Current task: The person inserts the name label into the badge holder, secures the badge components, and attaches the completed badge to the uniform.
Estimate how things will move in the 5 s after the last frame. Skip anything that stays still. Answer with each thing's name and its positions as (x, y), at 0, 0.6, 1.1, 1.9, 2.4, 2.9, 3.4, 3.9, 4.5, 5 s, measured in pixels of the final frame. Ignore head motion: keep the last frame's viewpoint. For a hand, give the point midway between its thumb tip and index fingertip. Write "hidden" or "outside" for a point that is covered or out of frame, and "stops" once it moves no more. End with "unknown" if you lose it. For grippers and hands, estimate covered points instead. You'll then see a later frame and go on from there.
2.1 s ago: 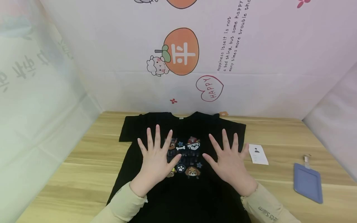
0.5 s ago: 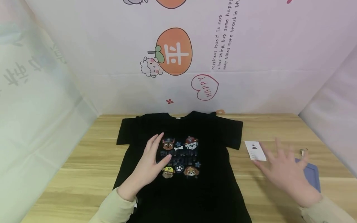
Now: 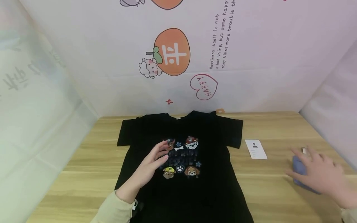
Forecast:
blue badge holder frame with clear window: (303, 173) (307, 175) (302, 177) (294, 181) (290, 181) (276, 166) (247, 152) (222, 152) (205, 156) (198, 156)
blue badge holder back cover: (303, 173) (307, 175) (302, 177) (294, 181) (290, 181) (276, 166) (247, 152) (222, 152) (205, 156) (198, 156)
badge pin with clear strap: (305, 150) (306, 150) (302, 154) (296, 160) (294, 157) (290, 148) (264, 136) (240, 135) (224, 137) (218, 137)
left hand: (172, 148) (182, 154) (193, 153) (205, 159) (207, 157) (203, 149) (198, 144) stops
right hand: (291, 160) (302, 166) unknown

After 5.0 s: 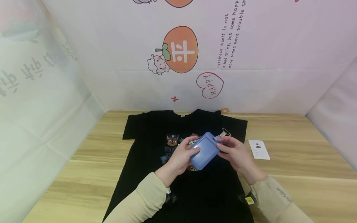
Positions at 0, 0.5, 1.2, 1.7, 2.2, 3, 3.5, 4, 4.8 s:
blue badge holder frame with clear window: (204, 151) (202, 151) (198, 151) (197, 155) (198, 158) (201, 156) (209, 153) (204, 155) (196, 151)
blue badge holder back cover: (204, 151) (202, 151) (198, 151) (197, 155) (198, 158) (201, 156) (209, 153) (204, 155) (196, 151)
badge pin with clear strap: (223, 134) (221, 136) (217, 138) (220, 144) (221, 148) (223, 143) (225, 142) (219, 143) (207, 145)
left hand: (203, 142) (202, 142) (196, 142) (195, 146) (196, 147) (195, 150) (194, 146) (198, 148) (198, 146)
right hand: (221, 142) (221, 143) (231, 140) (226, 144) (226, 148) (228, 144) (227, 142) (222, 142) (212, 143)

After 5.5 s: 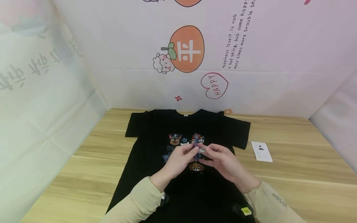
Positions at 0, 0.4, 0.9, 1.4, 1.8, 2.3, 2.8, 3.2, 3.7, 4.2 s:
blue badge holder frame with clear window: (197, 151) (196, 152) (196, 153) (197, 154) (198, 154) (196, 155) (195, 153) (193, 154) (189, 159) (193, 163)
blue badge holder back cover: (197, 151) (196, 152) (196, 153) (197, 154) (198, 154) (196, 155) (195, 153) (193, 154) (189, 159) (193, 163)
badge pin with clear strap: (204, 150) (203, 154) (202, 155) (203, 158) (203, 158) (205, 155) (204, 153) (204, 152) (205, 155) (206, 156)
left hand: (203, 145) (202, 149) (200, 149) (201, 151) (201, 151) (201, 147) (199, 149) (197, 148) (198, 151) (196, 158)
right hand: (208, 150) (208, 152) (207, 155) (208, 156) (209, 156) (213, 153) (216, 151) (216, 149) (216, 150) (219, 151)

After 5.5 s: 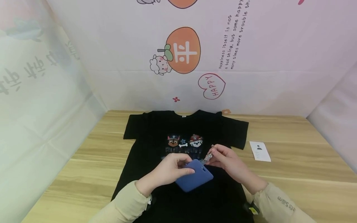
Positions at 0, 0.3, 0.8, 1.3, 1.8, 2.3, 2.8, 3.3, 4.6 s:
blue badge holder frame with clear window: (193, 175) (192, 173) (189, 168) (187, 163) (190, 162) (189, 162) (190, 162) (189, 164) (189, 167)
blue badge holder back cover: (193, 175) (192, 173) (189, 168) (187, 163) (190, 162) (189, 162) (190, 162) (189, 164) (189, 167)
badge pin with clear strap: (208, 157) (211, 153) (215, 154) (214, 156) stops
left hand: (198, 170) (196, 166) (191, 162) (187, 154) (189, 153) (189, 153) (189, 153) (189, 154) (192, 156)
right hand: (213, 152) (217, 147) (220, 147) (216, 149) (215, 149) (215, 148) (217, 144) (220, 138) (206, 150)

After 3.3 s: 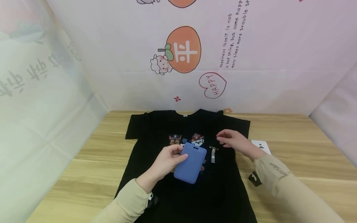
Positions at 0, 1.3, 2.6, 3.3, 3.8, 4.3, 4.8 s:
blue badge holder frame with clear window: (190, 163) (190, 166) (194, 154) (194, 158) (193, 159) (191, 161) (190, 161)
blue badge holder back cover: (190, 163) (190, 166) (195, 154) (196, 157) stops
right hand: (221, 137) (207, 149) (213, 144) (214, 147) (214, 149) stops

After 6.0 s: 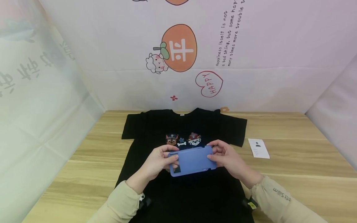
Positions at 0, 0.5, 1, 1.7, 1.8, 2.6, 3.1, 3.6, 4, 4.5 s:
blue badge holder frame with clear window: (189, 162) (190, 161) (189, 162) (189, 162) (189, 162) (188, 162) (187, 161) (185, 160) (182, 158) (181, 157)
blue badge holder back cover: (197, 160) (199, 160) (201, 160) (204, 160) (204, 159) (208, 159) (212, 157) (216, 156) (222, 153) (224, 168)
left hand: (182, 153) (182, 155) (182, 155) (182, 156) (182, 156) (181, 155) (180, 155) (178, 154) (175, 152) (174, 152)
right hand: (212, 150) (214, 150) (216, 151) (218, 150) (218, 150) (223, 150) (227, 149) (230, 148) (236, 146) (234, 156)

